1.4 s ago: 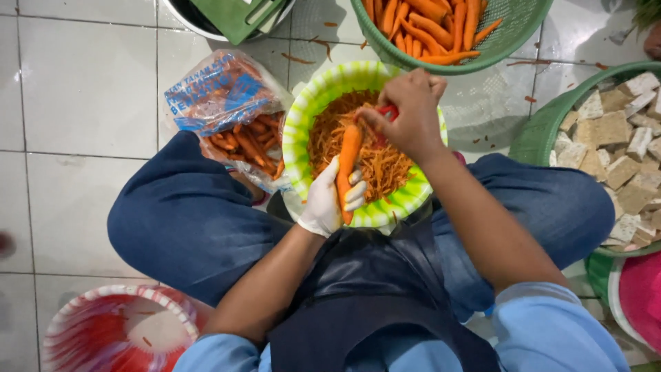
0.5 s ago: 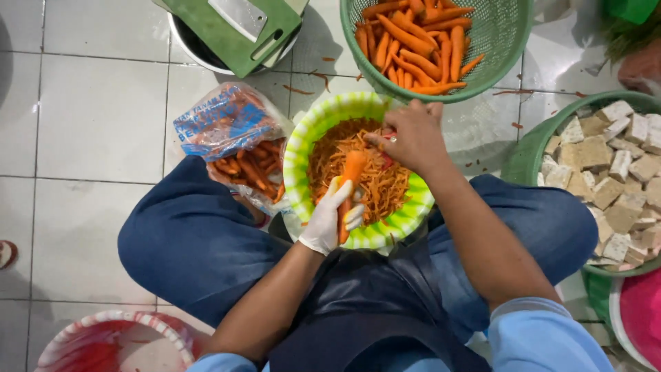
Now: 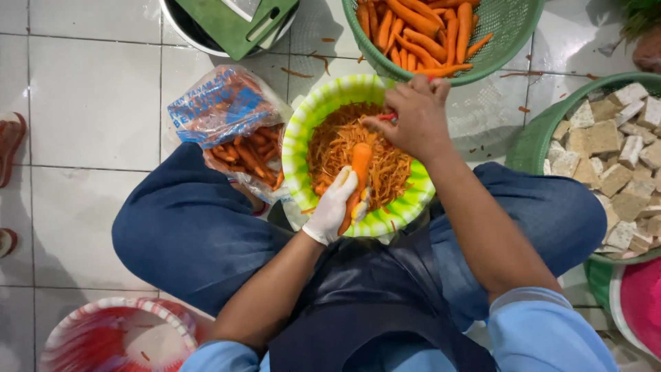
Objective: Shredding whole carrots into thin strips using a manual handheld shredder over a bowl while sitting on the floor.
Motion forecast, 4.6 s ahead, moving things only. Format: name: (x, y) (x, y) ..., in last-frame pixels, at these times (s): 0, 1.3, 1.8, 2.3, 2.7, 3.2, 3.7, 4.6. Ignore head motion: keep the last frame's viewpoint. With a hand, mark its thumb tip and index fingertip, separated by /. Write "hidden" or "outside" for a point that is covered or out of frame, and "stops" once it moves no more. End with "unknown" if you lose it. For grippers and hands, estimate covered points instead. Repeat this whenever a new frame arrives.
red handheld peeler: (386, 120) (404, 168) (404, 168) (417, 126) (364, 136) (395, 114) (394, 132) (372, 147)
long tapered carrot: (356, 182) (339, 175) (347, 160) (370, 155) (355, 170) (366, 162) (354, 155) (360, 172)
left hand: (354, 173)/(360, 170) (353, 174)/(349, 160) (343, 166)/(340, 150) (361, 183)/(361, 172) (366, 187)/(362, 174) (369, 195)/(363, 171) (358, 186)/(354, 165) (367, 184)/(356, 168)
right hand: (362, 125)/(391, 118) (389, 140)/(393, 142) (373, 165)/(368, 151) (409, 109)/(414, 106) (347, 144)/(379, 136) (376, 116)/(412, 118) (392, 116)/(417, 128) (353, 154)/(377, 147)

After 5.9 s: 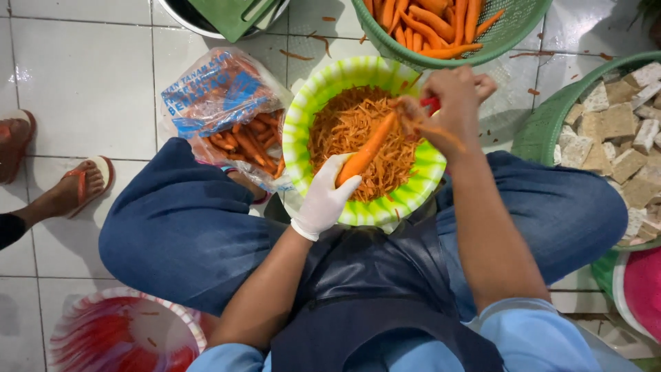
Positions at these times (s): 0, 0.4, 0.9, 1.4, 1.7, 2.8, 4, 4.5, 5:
red handheld peeler: (421, 107) (410, 109) (404, 112) (397, 116) (387, 131) (420, 102) (373, 124) (366, 136) (399, 102)
long tapered carrot: (369, 150) (365, 152) (361, 143) (356, 139) (359, 147) (371, 154) (349, 143) (353, 152) (358, 151)
left hand: (356, 182)/(355, 158) (360, 178)/(357, 157) (360, 183)/(354, 158) (359, 169)/(354, 152) (360, 173)/(355, 157) (361, 183)/(354, 162) (362, 180)/(345, 156) (368, 173)/(354, 158) (354, 181)/(349, 166)
right hand: (392, 101)/(429, 106) (376, 111)/(412, 107) (388, 110)/(403, 115) (397, 108)/(405, 112) (361, 125)/(381, 122) (399, 96)/(428, 94) (377, 115)/(379, 108) (354, 141)/(374, 129) (381, 100)/(403, 91)

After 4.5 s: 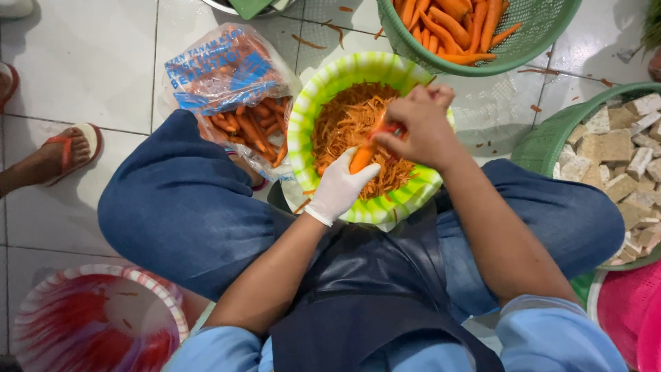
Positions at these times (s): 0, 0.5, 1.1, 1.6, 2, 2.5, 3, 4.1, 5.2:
red handheld peeler: (384, 132) (419, 103) (409, 112) (377, 142) (426, 93) (392, 131) (401, 118) (440, 103) (475, 104)
long tapered carrot: (368, 148) (372, 147) (367, 148) (361, 155) (369, 147) (365, 149) (363, 142) (352, 133) (433, 24)
left hand: (382, 170)/(367, 154) (366, 177)/(362, 162) (364, 175)/(356, 158) (367, 176)/(356, 160) (361, 174)/(353, 158) (372, 168)/(364, 158) (364, 162)/(358, 150) (337, 155)/(348, 144) (472, 305)/(466, 290)
right hand: (372, 136)/(393, 127) (402, 99)/(425, 93) (377, 119)/(398, 114) (360, 139)/(382, 132) (422, 88)/(435, 90) (371, 123)/(395, 124) (377, 114)/(403, 110) (428, 86)/(451, 92) (480, 76)/(493, 90)

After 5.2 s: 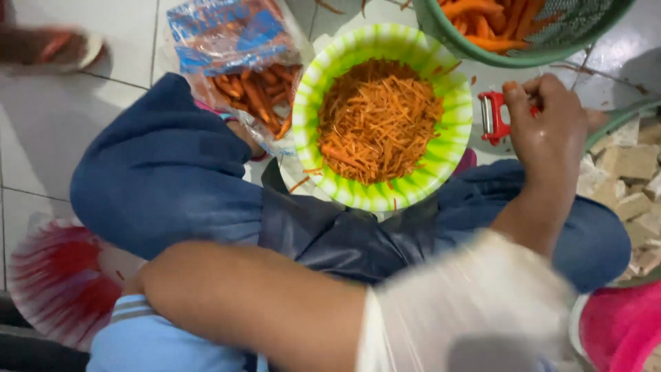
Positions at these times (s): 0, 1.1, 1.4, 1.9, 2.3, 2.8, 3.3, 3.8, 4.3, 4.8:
red handheld peeler: (498, 115) (448, 127) (449, 123) (450, 134) (432, 124) (462, 111) (471, 100) (416, 125) (457, 107) (459, 97)
thick blunt carrot: hidden hidden (265, 107) (339, 143) (384, 140) (391, 137) (394, 138) (380, 145) (390, 139) (392, 137)
slender carrot: hidden hidden (285, 117) (359, 153) (377, 175) stops
left hand: (474, 336)/(469, 318) (290, 118)/(271, 101) (260, 101)/(253, 97) (347, 151)/(335, 152) (373, 154)/(377, 160) (379, 156)/(384, 157) (384, 167)/(388, 156) (381, 162)/(378, 150) (378, 155)/(371, 168) (372, 158)/(374, 171)
right hand: (508, 86)/(519, 102) (455, 107)/(467, 116) (457, 107)/(469, 111) (455, 109)/(470, 122) (401, 119)/(432, 117) (431, 84)/(465, 84) (444, 83)/(477, 94) (390, 115)/(420, 118) (433, 88)/(461, 97) (436, 83)/(467, 91)

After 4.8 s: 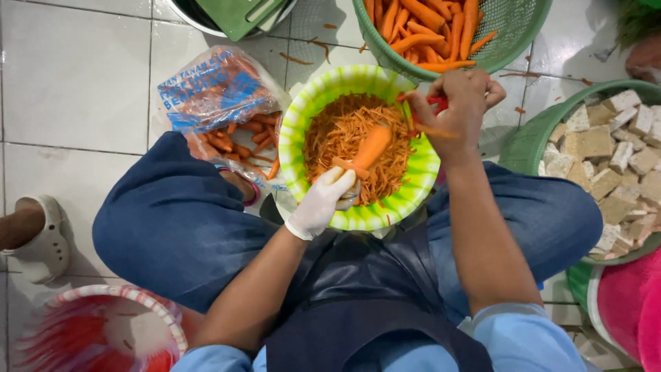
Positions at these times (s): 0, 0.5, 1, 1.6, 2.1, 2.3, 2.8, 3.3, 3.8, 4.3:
red handheld peeler: (423, 107) (421, 111) (413, 113) (406, 123) (417, 113) (371, 146) (370, 146) (367, 140) (405, 139) (398, 114)
thick blunt carrot: (369, 152) (370, 155) (368, 155) (366, 152) (361, 155) (360, 159) (358, 159) (355, 156) (352, 148) (360, 149)
left hand: (353, 174)/(357, 185) (363, 182)/(359, 156) (359, 182)/(352, 161) (363, 174)/(363, 161) (362, 179)/(358, 160) (362, 182)/(351, 165) (358, 181)/(350, 163) (353, 180)/(342, 163) (351, 167)/(352, 163) (351, 176)/(358, 173)
right hand: (400, 98)/(430, 100) (390, 105)/(426, 105) (387, 105)/(419, 108) (379, 114)/(407, 118) (384, 108)/(418, 110) (351, 144)/(383, 138) (349, 146)/(379, 142) (346, 138)/(377, 137) (391, 135)/(405, 138) (375, 110)/(405, 113)

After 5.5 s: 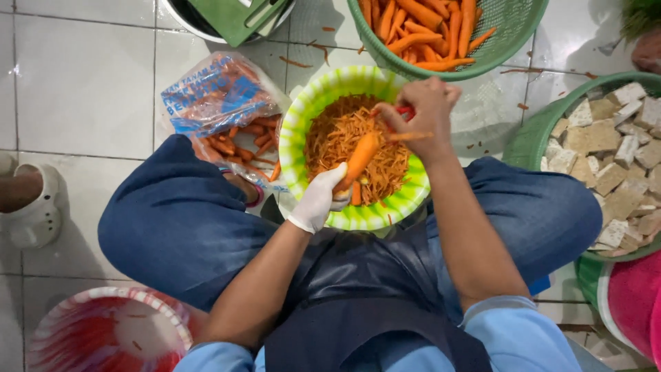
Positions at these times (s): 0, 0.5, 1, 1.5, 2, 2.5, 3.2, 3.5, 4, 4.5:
red handheld peeler: (399, 113) (406, 109) (399, 111) (395, 120) (380, 118) (364, 140) (415, 103) (403, 114) (394, 115) (389, 114)
thick blunt carrot: (360, 158) (361, 156) (363, 157) (353, 148) (350, 147) (352, 143) (365, 147) (361, 151) (353, 147) (353, 146)
left hand: (345, 156)/(338, 185) (346, 159)/(346, 179) (346, 161)/(346, 183) (352, 170)/(347, 161) (345, 164)/(348, 152) (344, 163)/(348, 154) (343, 165)/(355, 156) (353, 168)/(358, 159) (342, 162)/(351, 152) (346, 165)/(347, 151)
right hand: (370, 108)/(402, 111) (382, 111)/(403, 109) (376, 106)/(408, 104) (375, 104)/(405, 113) (355, 112)/(387, 115) (339, 130)/(369, 134) (393, 92)/(416, 101) (385, 102)/(411, 107) (370, 109)/(397, 116) (367, 109)/(395, 112)

